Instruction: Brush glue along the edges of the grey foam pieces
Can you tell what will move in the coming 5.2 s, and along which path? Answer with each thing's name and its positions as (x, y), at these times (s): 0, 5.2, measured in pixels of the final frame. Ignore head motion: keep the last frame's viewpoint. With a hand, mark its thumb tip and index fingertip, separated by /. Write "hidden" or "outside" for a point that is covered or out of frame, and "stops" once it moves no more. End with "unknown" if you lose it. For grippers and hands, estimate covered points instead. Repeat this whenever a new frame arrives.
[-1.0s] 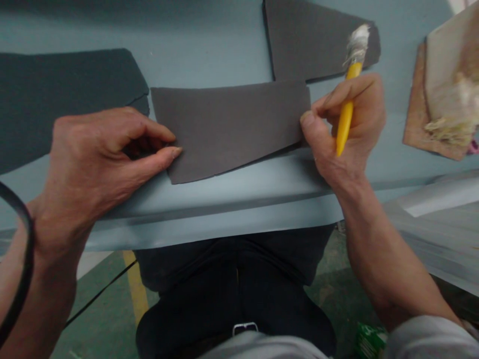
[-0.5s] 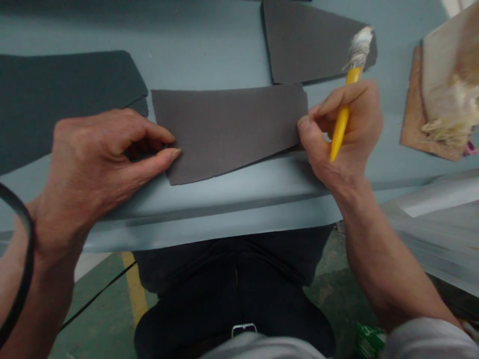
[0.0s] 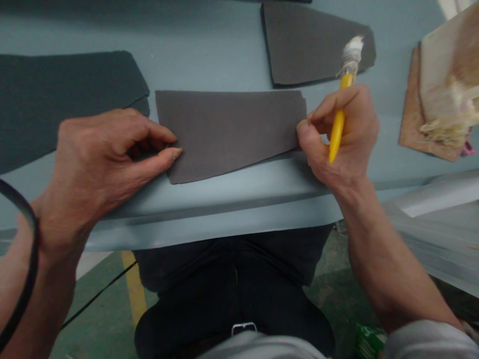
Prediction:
yellow-handled glue brush: (344, 94) (336, 104)
right hand: (296, 122)/(311, 124) (301, 131)/(292, 128)

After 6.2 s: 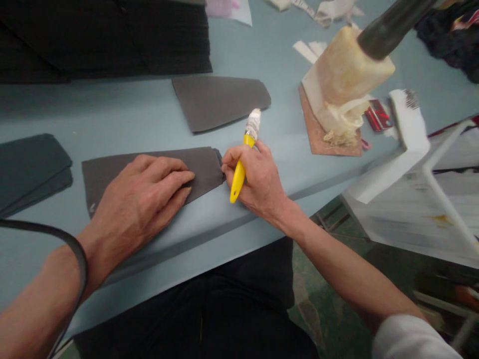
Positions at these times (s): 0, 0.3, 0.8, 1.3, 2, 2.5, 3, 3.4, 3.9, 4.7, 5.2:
yellow-handled glue brush: (245, 154) (248, 152) (246, 152) (245, 152) (248, 155) (222, 161) (222, 164) (203, 156) (201, 161) (201, 159) (202, 157)
left hand: (188, 189)/(195, 179) (188, 189)/(194, 179) (187, 188)/(196, 177) (192, 198)/(208, 178) (184, 190)/(203, 182) (188, 194)/(206, 181) (161, 212)/(170, 195) (187, 225)/(175, 192) (152, 254)/(112, 204) (12, 122)/(74, 155) (108, 179)/(123, 198)
right hand: (229, 168)/(222, 165) (229, 166)/(224, 166) (233, 165)/(222, 163) (232, 163)/(220, 162) (235, 165)/(223, 164) (210, 176)/(199, 178) (208, 179)/(201, 185) (188, 178)/(184, 182) (187, 181)/(184, 188) (186, 179)/(184, 186) (186, 177)/(183, 180)

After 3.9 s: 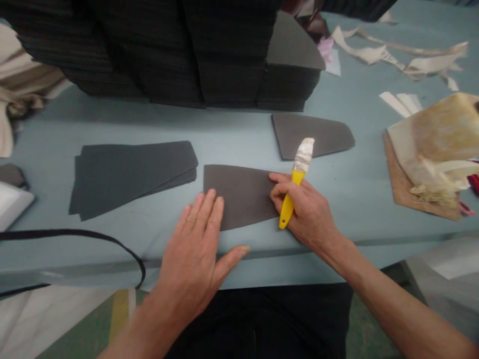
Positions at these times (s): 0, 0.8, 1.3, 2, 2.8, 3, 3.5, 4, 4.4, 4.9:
yellow-handled glue brush: (296, 182) (296, 180) (292, 178) (282, 177) (288, 179) (290, 180) (288, 180) (250, 177) (287, 180) (301, 180)
left hand: (242, 249)/(223, 199) (209, 134)/(224, 160) (234, 180)/(226, 196) (236, 182)/(224, 196) (208, 133)/(230, 137) (202, 127)/(221, 135) (197, 132)/(210, 135) (200, 133)/(220, 138) (203, 129)/(221, 137) unknown
right hand: (275, 195)/(272, 200) (275, 193)/(272, 199) (274, 191)/(268, 193) (267, 189)/(264, 190) (271, 191)/(267, 192) (271, 191)/(266, 193) (272, 192)/(267, 193) (239, 192)/(230, 187) (266, 199)/(264, 188) (287, 193)/(277, 186)

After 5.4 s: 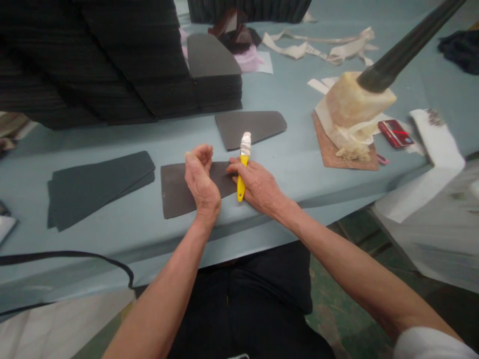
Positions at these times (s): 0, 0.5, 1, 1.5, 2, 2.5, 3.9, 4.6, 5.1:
yellow-handled glue brush: (243, 166) (244, 166) (209, 167) (213, 161) (236, 159) (228, 170) (236, 171) (264, 149) (267, 122)
left hand: (183, 152)/(206, 148) (141, 160)/(171, 159) (135, 165)/(169, 159) (129, 160)/(165, 158) (121, 164)/(160, 156) (198, 189)/(194, 174) (172, 186)/(175, 181) (109, 193)/(122, 220) unknown
right hand: (236, 178)/(227, 173) (237, 179)/(228, 174) (194, 183)/(191, 172) (199, 173)/(198, 163) (225, 174)/(218, 168) (219, 183)/(212, 178) (225, 182)/(220, 178) (245, 162)/(243, 153) (249, 146)/(253, 128)

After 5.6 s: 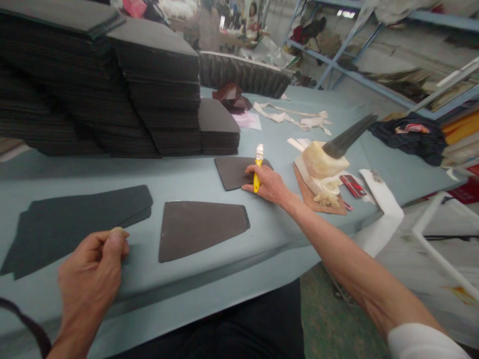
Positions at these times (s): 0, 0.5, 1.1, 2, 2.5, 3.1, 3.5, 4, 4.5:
yellow-handled glue brush: (257, 168) (266, 183) (268, 183) (268, 182) (263, 176) (149, 224) (159, 221) (164, 225) (177, 220)
dark leather piece with red-brown underside: (82, 223) (82, 223) (82, 223) (82, 223) (57, 220) (90, 266) (103, 265) (111, 268) (123, 262)
left hand: (122, 231)/(123, 244) (120, 241)/(124, 244) outside (107, 213)/(112, 213) (67, 217)/(77, 227) (123, 274)/(128, 264) (131, 275)/(135, 268) (148, 270)/(156, 255) (157, 265)/(159, 250)
right hand: (244, 186)/(246, 174) (248, 198)/(251, 188) (250, 197)/(254, 187) (253, 196)/(255, 185) (244, 190)/(248, 180) (111, 246)/(133, 233) (120, 231)/(147, 226) (123, 256)/(151, 232) (168, 246)/(158, 230)

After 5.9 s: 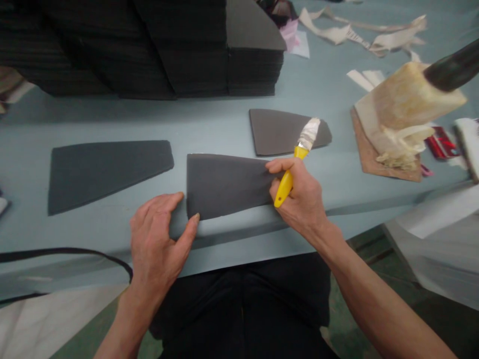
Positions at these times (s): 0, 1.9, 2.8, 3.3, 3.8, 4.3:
yellow-handled glue brush: (296, 162) (313, 120) (365, 112) (335, 123) (306, 127) (335, 121)
right hand: (278, 186)/(270, 173) (286, 153)/(293, 130) (365, 107)/(347, 97) (333, 103)/(313, 128) (297, 115)/(286, 135) (323, 117)/(313, 133)

